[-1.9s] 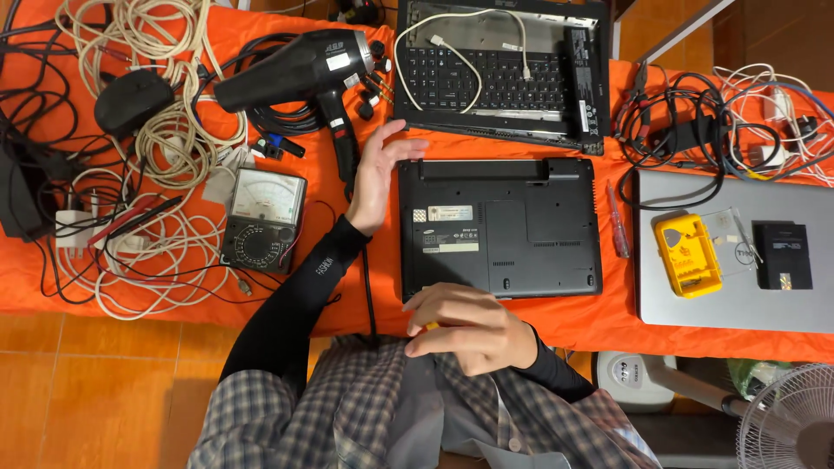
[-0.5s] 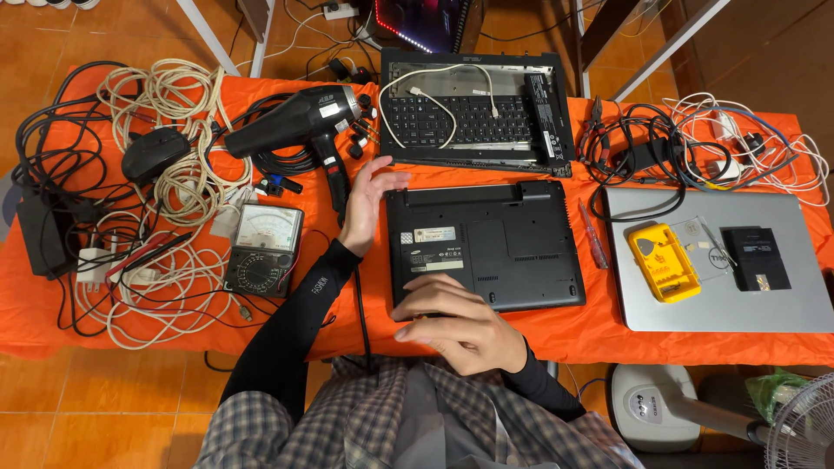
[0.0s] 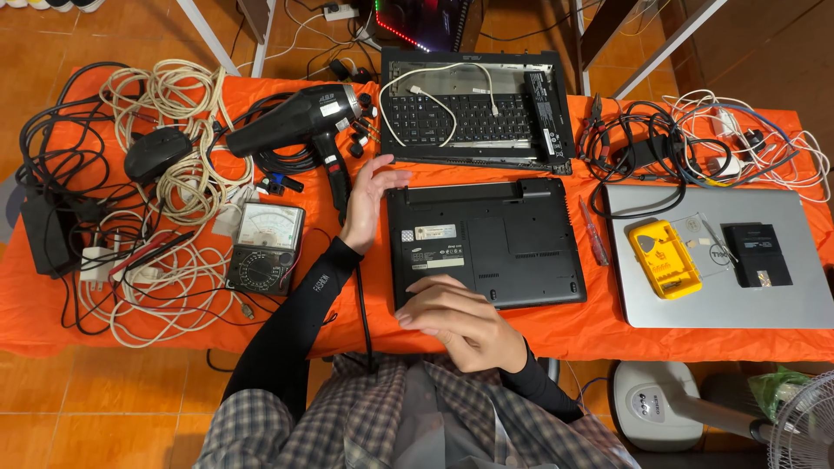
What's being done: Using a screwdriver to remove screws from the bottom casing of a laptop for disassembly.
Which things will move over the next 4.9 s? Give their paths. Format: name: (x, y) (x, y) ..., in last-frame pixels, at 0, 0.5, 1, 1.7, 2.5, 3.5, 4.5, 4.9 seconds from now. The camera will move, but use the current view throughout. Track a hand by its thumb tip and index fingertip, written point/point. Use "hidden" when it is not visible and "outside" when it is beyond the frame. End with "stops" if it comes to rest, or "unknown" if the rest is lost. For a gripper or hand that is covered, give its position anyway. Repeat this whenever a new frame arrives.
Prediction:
yellow and red screwdriver: (422, 314) (425, 314) (432, 307) (431, 304) hidden hidden hidden (422, 285)
left hand: (366, 164)/(394, 158) (367, 163)/(394, 157) (366, 164)/(395, 158) (366, 162)/(395, 157) (371, 163)/(388, 153) (452, 373)/(470, 383) (387, 152)/(400, 151) (395, 156)/(407, 155)
right hand: (417, 330)/(406, 322) (420, 328)/(407, 326) (408, 339)/(404, 330) (411, 331)/(405, 321) (421, 322)/(412, 312) (424, 314)/(412, 304) (412, 314)/(401, 303) (413, 308)/(403, 297)

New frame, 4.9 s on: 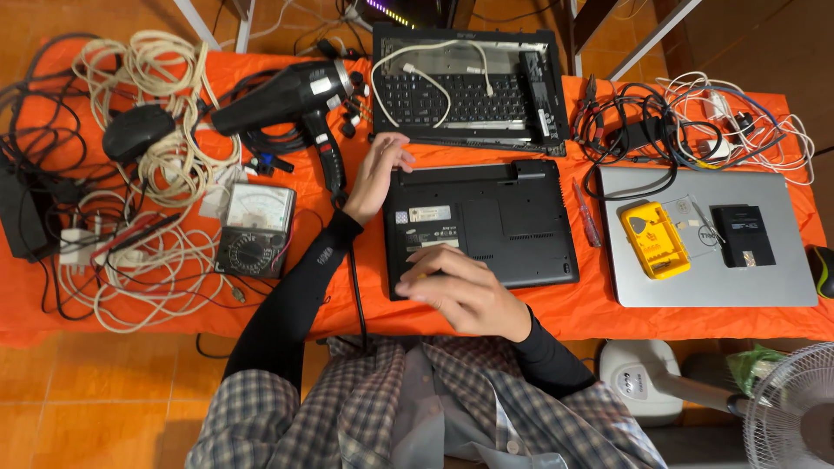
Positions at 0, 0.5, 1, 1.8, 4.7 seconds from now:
yellow and red screwdriver: (425, 276) (426, 271) (432, 270) hidden (480, 236)
right hand: (417, 300)/(406, 289) (426, 275)/(431, 260) (433, 278)/(433, 263) (407, 297)/(399, 281) (506, 244)/(529, 214)

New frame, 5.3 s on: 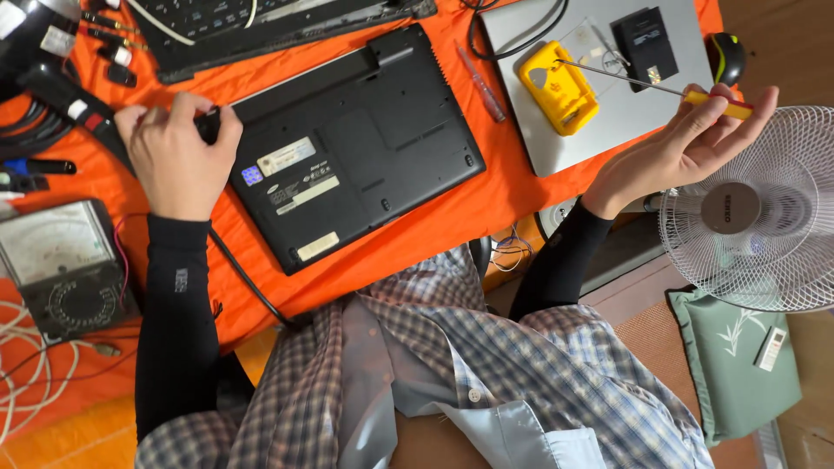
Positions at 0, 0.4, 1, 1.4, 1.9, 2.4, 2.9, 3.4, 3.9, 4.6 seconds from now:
yellow and red screwdriver: (671, 91) (673, 86) (654, 83) (649, 86) (602, 107) (559, 127) (559, 144) (439, 212) (395, 229) (361, 279)
left hand: (215, 122)/(205, 126) (217, 120)/(207, 120) (214, 119)/(203, 120) (213, 120)/(203, 123) (210, 122)/(191, 137) unknown
right hand: (717, 107)/(776, 99) (716, 97)/(760, 89) (694, 93)/(729, 85) (690, 95)/(724, 88) unknown

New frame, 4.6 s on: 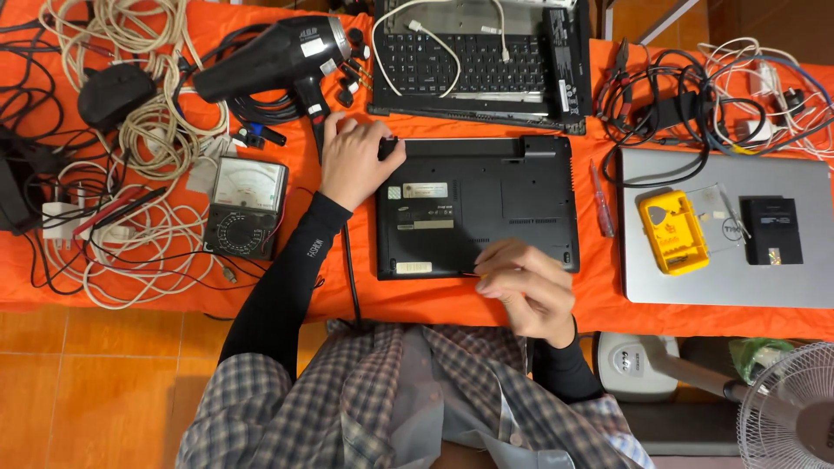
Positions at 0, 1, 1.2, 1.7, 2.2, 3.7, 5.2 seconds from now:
left hand: (400, 141)/(382, 142) (457, 209)/(453, 162) (454, 203)/(450, 154) (453, 206)/(446, 154) (453, 207)/(446, 154) (464, 193)/(453, 151) (463, 190)/(455, 149)

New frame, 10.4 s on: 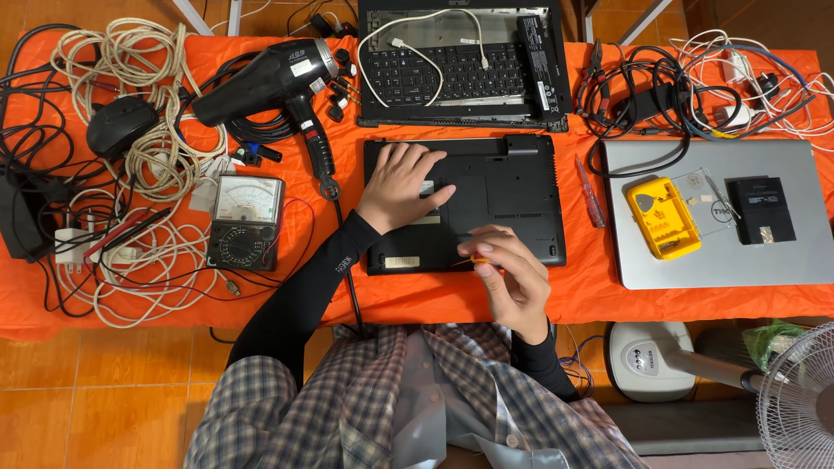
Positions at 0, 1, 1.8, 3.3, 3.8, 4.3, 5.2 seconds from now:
right hand: (473, 266)/(477, 249) (477, 261)/(485, 248) (488, 264)/(499, 237) (469, 276)/(478, 257) stops

